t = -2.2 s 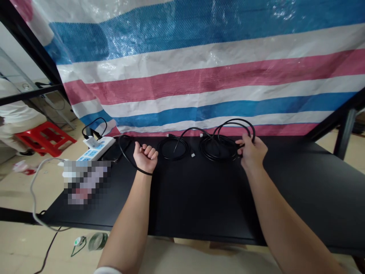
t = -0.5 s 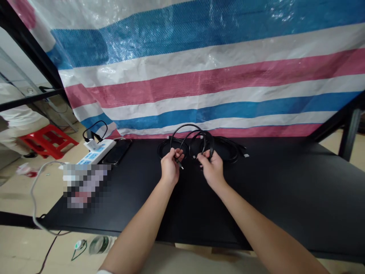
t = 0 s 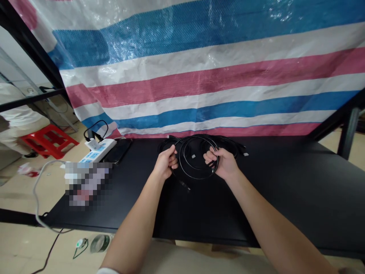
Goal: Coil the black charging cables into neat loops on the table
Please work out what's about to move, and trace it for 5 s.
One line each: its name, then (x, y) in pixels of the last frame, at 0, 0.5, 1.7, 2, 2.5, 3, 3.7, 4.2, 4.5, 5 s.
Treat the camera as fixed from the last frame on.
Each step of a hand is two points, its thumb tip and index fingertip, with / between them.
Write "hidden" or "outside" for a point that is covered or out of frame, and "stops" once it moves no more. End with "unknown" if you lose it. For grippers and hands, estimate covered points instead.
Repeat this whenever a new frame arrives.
black charging cable: (197, 155) (198, 150) (169, 146) (171, 149) (170, 148) (173, 148) stops
left hand: (174, 141)/(173, 151) (168, 145)/(167, 151) (164, 149)/(158, 142) (169, 154)/(165, 149) (175, 161)/(182, 160) (182, 162)/(185, 157) (181, 158)/(183, 151) (176, 154)/(174, 147) (175, 153)/(175, 147) (174, 152)/(175, 150)
right hand: (211, 154)/(217, 153) (215, 153)/(218, 150) (176, 149)/(177, 148) (180, 147)/(185, 143) (185, 143)/(185, 145) (221, 144)/(218, 146) (233, 146)/(233, 151) (229, 153)/(232, 155) (232, 150)/(236, 150) (238, 144)/(241, 146)

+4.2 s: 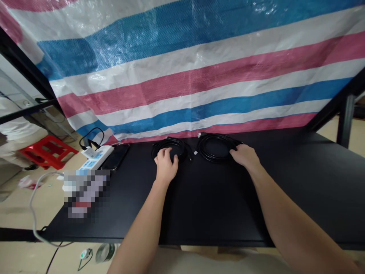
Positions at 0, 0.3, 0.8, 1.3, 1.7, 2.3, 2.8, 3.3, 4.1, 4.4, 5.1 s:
black charging cable: (217, 148) (217, 148) (218, 147) (209, 145) (197, 143) (183, 146) (194, 147) (197, 139) (197, 136) (201, 138) (204, 139)
left hand: (174, 156)/(172, 149) (173, 156)/(172, 149) (172, 155)/(172, 153) (191, 160)/(188, 149) (163, 145)/(166, 151) (152, 145)/(154, 154) (137, 144)/(142, 149) (122, 154)/(127, 155) (135, 149)/(140, 151) (151, 144)/(154, 150) (172, 146)/(170, 156)
right hand: (228, 151)/(231, 152) (230, 147)/(234, 147) (236, 142)/(239, 143) unknown

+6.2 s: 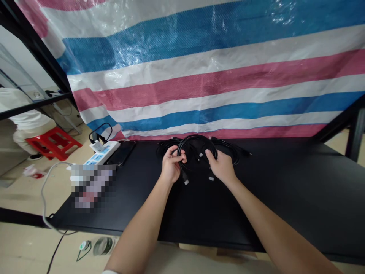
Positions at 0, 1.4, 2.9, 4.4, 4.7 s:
black charging cable: (197, 148) (174, 148) (178, 149) stops
black charging cable: (225, 151) (225, 151) (222, 151) (203, 154) (205, 140)
left hand: (183, 157)/(175, 148) (182, 162)/(188, 159) (179, 153)/(181, 148) (159, 134)/(160, 150) (132, 139)/(139, 150)
right hand: (203, 149)/(208, 159) (192, 146)/(188, 145) (233, 141)/(234, 140) (235, 148)/(237, 147) (272, 142)/(269, 147)

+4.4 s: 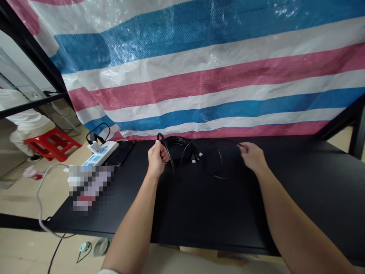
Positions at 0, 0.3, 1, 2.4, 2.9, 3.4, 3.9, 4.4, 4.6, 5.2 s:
black charging cable: (202, 155) (204, 141) (204, 142) (216, 138) (214, 138) (206, 150) (189, 146) (171, 145) (173, 148) (176, 150)
left hand: (157, 134)/(158, 151) (129, 140)/(137, 151) (143, 139)/(146, 147) (169, 141)/(167, 152) (176, 147)/(174, 157) (196, 154)/(192, 148) (177, 144)/(173, 153) (163, 149)/(157, 141) (168, 152)/(159, 145) (164, 151)/(164, 149)
right hand: (236, 148)/(237, 147) (273, 141)/(270, 147) unknown

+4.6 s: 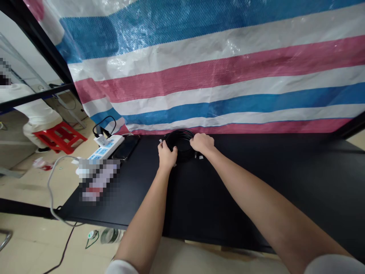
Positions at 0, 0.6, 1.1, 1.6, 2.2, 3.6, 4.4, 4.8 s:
black charging cable: (180, 142) (184, 145) (217, 145) (224, 144) (228, 138) (191, 137) (199, 137) (198, 143)
left hand: (174, 147)/(165, 139) (170, 145)/(170, 143) (177, 149)/(179, 151) (177, 149)/(180, 151) (181, 148)/(182, 148) (159, 143)/(159, 144) (164, 142)/(163, 144) (158, 142)/(159, 143)
right hand: (191, 139)/(194, 140) (181, 156)/(187, 155) (214, 155)/(223, 158) (236, 140)/(234, 139) (244, 135)/(243, 135) (242, 142)/(241, 139) (246, 135)/(246, 135) (244, 138)/(240, 138)

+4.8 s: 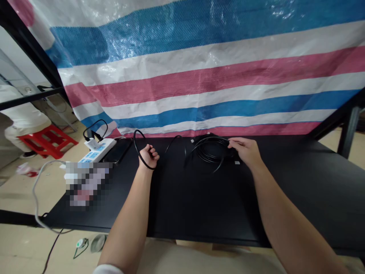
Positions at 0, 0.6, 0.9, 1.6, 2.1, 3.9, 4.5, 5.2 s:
black charging cable: (187, 146) (187, 142) (192, 143) (190, 142) (201, 134) (190, 156) (176, 162) (173, 151)
left hand: (149, 146)/(149, 147) (142, 148)/(142, 148) (141, 148)/(142, 149) (144, 147)/(146, 147) (157, 140)/(157, 145) (177, 140)/(175, 149) (164, 152)/(164, 152) (177, 165)/(178, 163)
right hand: (228, 141)/(226, 141) (235, 134)/(223, 140) (244, 135)/(234, 130) (216, 143)/(225, 144) unknown

